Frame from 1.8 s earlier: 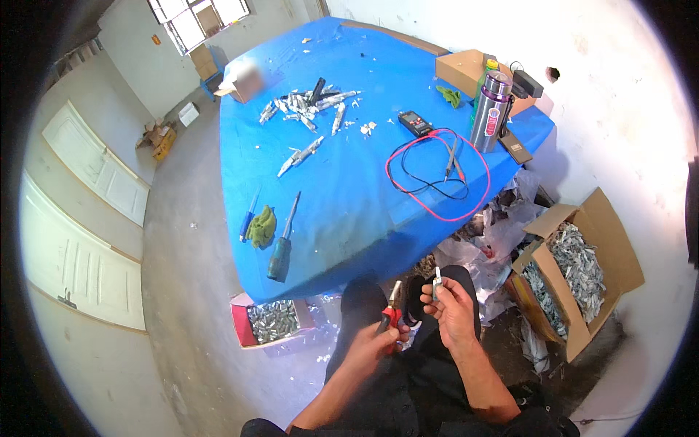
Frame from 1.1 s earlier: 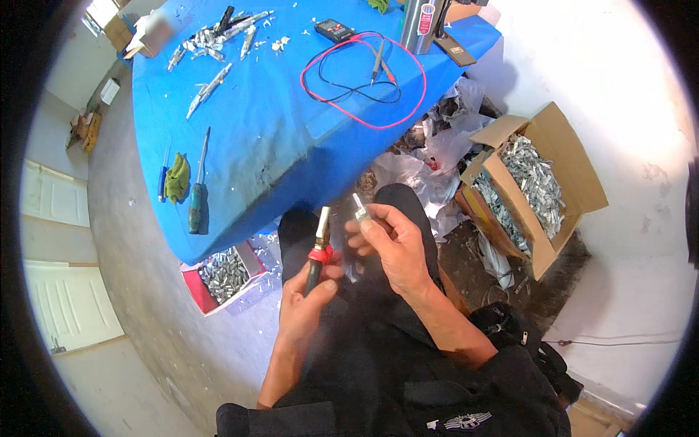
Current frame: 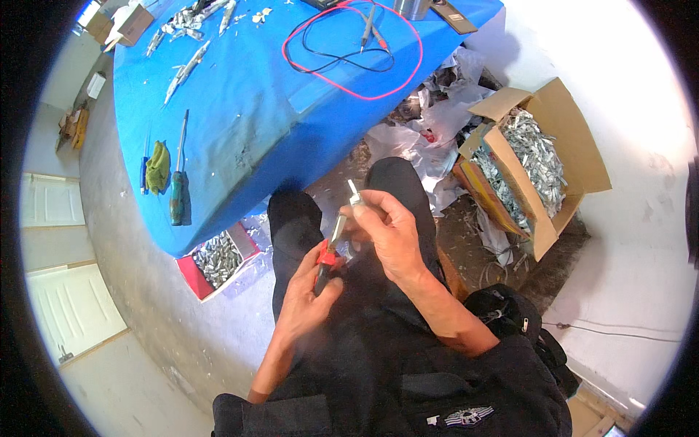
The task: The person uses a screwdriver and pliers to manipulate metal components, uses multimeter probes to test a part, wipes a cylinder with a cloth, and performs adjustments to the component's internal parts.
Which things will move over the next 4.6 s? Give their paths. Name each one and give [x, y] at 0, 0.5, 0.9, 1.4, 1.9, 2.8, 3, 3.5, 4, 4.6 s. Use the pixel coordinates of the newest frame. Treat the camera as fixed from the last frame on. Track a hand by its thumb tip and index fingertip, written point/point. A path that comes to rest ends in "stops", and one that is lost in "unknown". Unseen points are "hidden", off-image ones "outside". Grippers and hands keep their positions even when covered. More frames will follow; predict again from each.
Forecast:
red and black pliers: [330, 255] [312, 240] [314, 240] [314, 241] [312, 243] [306, 249] [303, 246] [304, 246] [302, 255] [297, 254]
small metal component with prongs: [357, 201] [349, 208] [348, 209] [346, 208] [342, 211] [352, 205] [347, 210] [342, 217] [337, 220] [344, 216]
left hand: [337, 283]/[339, 262] [315, 267]/[307, 244] [315, 266]/[307, 243] [313, 266]/[306, 246] [310, 267]/[300, 250] [313, 272]/[305, 251] [309, 266]/[300, 245] [310, 269]/[304, 250] [305, 280]/[300, 260] [292, 279]/[288, 265]
right hand: [357, 208]/[353, 197] [348, 218]/[347, 205] [346, 218]/[345, 208] [346, 218]/[348, 207] [342, 223]/[343, 210] [355, 214]/[349, 199] [351, 218]/[343, 205] [343, 227]/[340, 216] [339, 228]/[336, 217] [345, 226]/[342, 216]

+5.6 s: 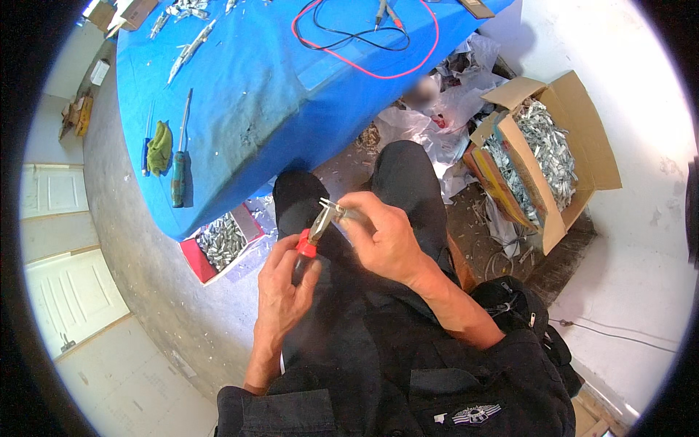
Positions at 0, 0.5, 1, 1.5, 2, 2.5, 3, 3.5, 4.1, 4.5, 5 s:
red and black pliers: [309, 241] [305, 245] [310, 242] [309, 240] [309, 226] [296, 234] [309, 243] [313, 244] [304, 240] stops
small metal component with prongs: [342, 212] [345, 209] [342, 211] [344, 212] [346, 216] [353, 201] [351, 212] [348, 213] [337, 212] stops
left hand: [314, 265]/[307, 245] [311, 268]/[304, 246] [315, 264]/[304, 245] [311, 260]/[298, 253] [297, 248]/[291, 239] [301, 255]/[294, 239] [314, 263]/[307, 246] [318, 261]/[310, 243] [305, 256]/[295, 248] stops
right hand: [343, 219]/[344, 204] [346, 217]/[347, 203] [342, 220]/[344, 207] [344, 219]/[345, 209] [344, 210]/[340, 215] [362, 196]/[350, 199] [357, 205]/[353, 207] [351, 217]/[351, 208] [338, 222]/[338, 212] stops

